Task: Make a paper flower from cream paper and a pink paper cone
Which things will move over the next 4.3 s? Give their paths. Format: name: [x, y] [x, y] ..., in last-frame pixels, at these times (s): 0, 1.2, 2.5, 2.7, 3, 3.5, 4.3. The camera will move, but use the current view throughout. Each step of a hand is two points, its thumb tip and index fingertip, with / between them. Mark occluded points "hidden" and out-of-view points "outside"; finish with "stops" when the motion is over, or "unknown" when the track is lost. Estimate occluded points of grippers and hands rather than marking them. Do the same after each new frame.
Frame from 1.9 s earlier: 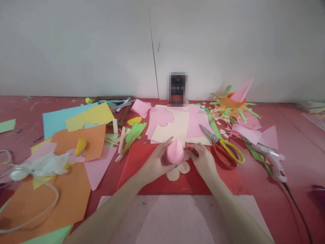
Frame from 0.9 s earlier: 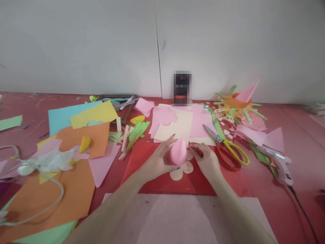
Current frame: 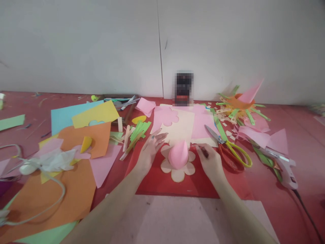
left hand: [155, 137]/[161, 129] [153, 138]/[163, 136] [166, 149]/[170, 141] [165, 151]/[170, 143] [173, 156]/[174, 142] [181, 168]/[181, 150] [177, 159]/[182, 153]
right hand: [198, 147]/[195, 148] [200, 147]/[199, 155] [195, 147]/[193, 148] [193, 147]/[192, 150] [196, 148]/[194, 149] [196, 150]/[194, 150] [190, 156]/[189, 154]

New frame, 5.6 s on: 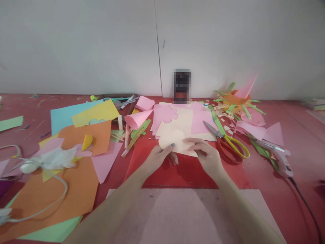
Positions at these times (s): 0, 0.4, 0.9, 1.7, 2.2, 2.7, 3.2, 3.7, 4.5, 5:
cream paper flower cutout: [179, 144] [180, 145] [182, 141] [181, 139] [176, 140] [176, 140] [176, 140] [175, 139] [192, 121] [193, 124]
scissors with red and yellow handles: [225, 138] [225, 138] [225, 138] [225, 138] [221, 136] [222, 137] [220, 136] [221, 131] [215, 131] [224, 133]
left hand: [174, 145]/[177, 162] [176, 147]/[179, 162] [179, 154]/[180, 158] [178, 150]/[183, 156] [175, 146]/[178, 150] [175, 146]/[178, 149] [176, 146]/[179, 150] [174, 145]/[178, 150] [194, 127]/[196, 132] [198, 133]/[198, 136]
right hand: [193, 149]/[188, 150] [189, 145]/[187, 141] [194, 143]/[193, 144] [191, 144]/[192, 147] [224, 142]/[223, 134] [226, 146]/[227, 138] [227, 145]/[228, 136] [211, 131]/[216, 126] [207, 131]/[207, 130] [212, 131]/[215, 133]

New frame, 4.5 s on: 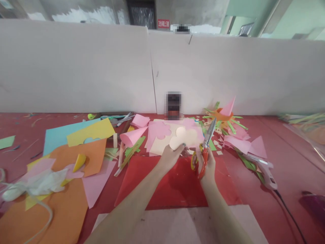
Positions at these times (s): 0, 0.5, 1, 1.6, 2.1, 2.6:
cream paper flower cutout: [184, 139] [185, 142] [183, 137] [166, 118] [185, 128] [189, 148]
scissors with red and yellow handles: [204, 148] [212, 151] [208, 150] [195, 153] [203, 152] hidden
left hand: [186, 144]/[188, 149] [190, 150]/[190, 153] [188, 144]/[188, 148] [175, 127]/[174, 128] [179, 136]/[181, 133] [184, 140]/[188, 143]
right hand: [197, 148]/[198, 147] [201, 148]/[206, 149] [197, 148]/[202, 150] [188, 155]/[189, 149] [197, 151]/[196, 147] unknown

